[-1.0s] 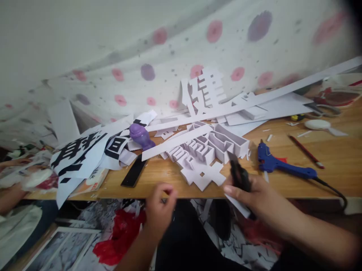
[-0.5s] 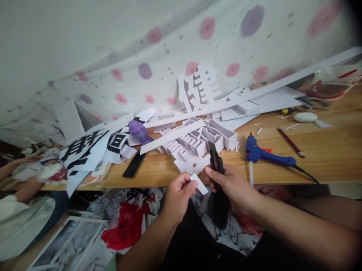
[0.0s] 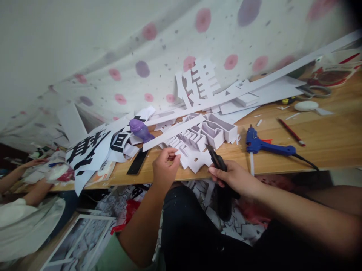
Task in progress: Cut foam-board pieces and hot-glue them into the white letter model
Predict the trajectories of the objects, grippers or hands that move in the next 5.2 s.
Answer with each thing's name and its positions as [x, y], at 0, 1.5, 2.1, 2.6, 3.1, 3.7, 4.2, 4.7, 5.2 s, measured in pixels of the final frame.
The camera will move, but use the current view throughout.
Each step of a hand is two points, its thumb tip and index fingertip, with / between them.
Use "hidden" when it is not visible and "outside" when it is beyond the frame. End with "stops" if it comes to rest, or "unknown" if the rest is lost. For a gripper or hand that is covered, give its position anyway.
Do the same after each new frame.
left hand: [179, 155]/[177, 151] [183, 156]/[184, 159] stops

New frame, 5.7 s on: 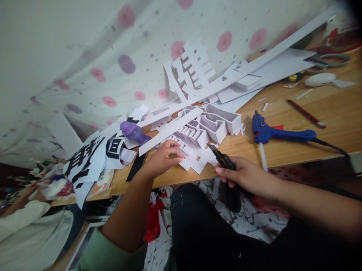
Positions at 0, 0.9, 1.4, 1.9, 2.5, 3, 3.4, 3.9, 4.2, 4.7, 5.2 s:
black utility knife: [227, 164] [233, 166] outside [329, 101] outside stops
small white foam-board piece: [183, 154] [186, 153] [179, 152] [180, 157] [185, 159] [181, 160] [191, 161] [204, 161] [205, 162] [208, 166] [206, 163]
blue hot glue gun: [275, 133] [275, 133] [275, 133] [275, 133] [267, 134] [268, 130] [323, 134] [291, 174] [284, 173] [279, 175] [281, 175]
left hand: [182, 159]/[184, 160] [181, 159]/[184, 161] [180, 157]/[181, 157] [179, 159]/[180, 163] [183, 159]/[184, 164] [179, 158]/[180, 160] [189, 166]/[185, 166] [203, 173]/[195, 172] [204, 173]/[200, 175] [209, 178]/[205, 180] [209, 176]/[204, 177]
right hand: [214, 170]/[219, 174] [216, 171]/[220, 175] [332, 107]/[334, 97] [308, 105]/[315, 94] [271, 138]/[259, 125] [279, 133]/[267, 124] [278, 155]/[274, 142] [256, 181]/[259, 180] [251, 179]/[258, 180] [250, 178]/[266, 183] [253, 180]/[269, 186]

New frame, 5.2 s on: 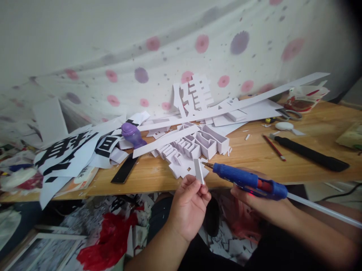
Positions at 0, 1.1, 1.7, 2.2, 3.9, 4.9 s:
small white foam-board piece: [199, 171] [195, 168] [194, 168] [192, 167] [194, 179] [194, 180]
blue hot glue gun: [250, 181] [245, 188] [245, 189] [244, 192] [257, 184] [256, 184]
left hand: [200, 182]/[195, 182] [196, 179]/[192, 181] [195, 179]/[190, 181] [194, 177]/[189, 179] [183, 183]/[184, 183] [183, 184]/[182, 186]
right hand: [233, 188]/[244, 195] [232, 197]/[241, 201] [231, 196]/[236, 199] [233, 201]/[243, 203] [244, 201]/[253, 201] [247, 204]/[255, 201]

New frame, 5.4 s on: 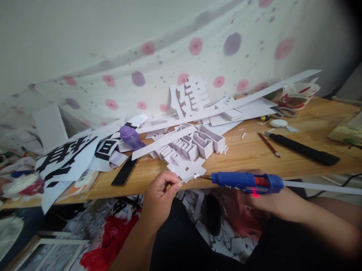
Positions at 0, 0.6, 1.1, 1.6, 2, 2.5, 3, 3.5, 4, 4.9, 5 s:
small white foam-board piece: [188, 178] [186, 173] [190, 174] [178, 169] [177, 165] [176, 169] [175, 171] stops
blue hot glue gun: [247, 181] [257, 148] [248, 155] stops
left hand: [179, 183]/[177, 184] [179, 179]/[175, 180] [180, 177]/[178, 177] [176, 164]/[175, 165] [162, 171]/[165, 170] [166, 171]/[168, 166] [168, 173]/[170, 167] stops
right hand: [240, 199]/[248, 196] [254, 154]/[256, 145] [227, 149]/[222, 145] [188, 168]/[185, 169] [180, 164]/[180, 165] [179, 166]/[178, 168] [177, 168]/[175, 171] stops

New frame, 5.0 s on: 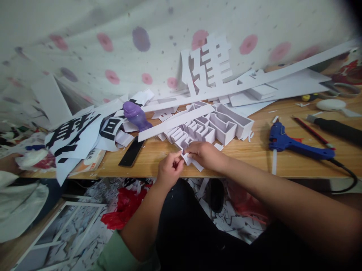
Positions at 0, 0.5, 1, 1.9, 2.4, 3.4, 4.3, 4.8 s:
left hand: [181, 160]/[181, 152] [181, 160]/[182, 153] [180, 160]/[182, 153] [180, 160]/[181, 153] [182, 162]/[182, 153] [180, 161]/[181, 153] [174, 166]/[172, 161] [248, 198]/[230, 188]
right hand: [189, 154]/[184, 157] [189, 154]/[183, 157] [189, 155]/[184, 157] [189, 156]/[183, 158] [190, 156]/[185, 159] [190, 157]/[183, 156] [237, 141]/[228, 139] [256, 205]/[245, 195]

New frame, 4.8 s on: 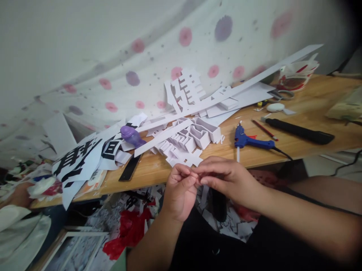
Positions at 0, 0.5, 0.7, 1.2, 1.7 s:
left hand: [196, 178]/[188, 175] [205, 179]/[196, 178] [202, 178]/[194, 178] [193, 179]/[189, 178] [196, 179]/[190, 177]
right hand: [201, 181]/[193, 176] [210, 178]/[206, 181] [208, 174]/[208, 179] [205, 172]/[206, 179] [202, 181]/[200, 181]

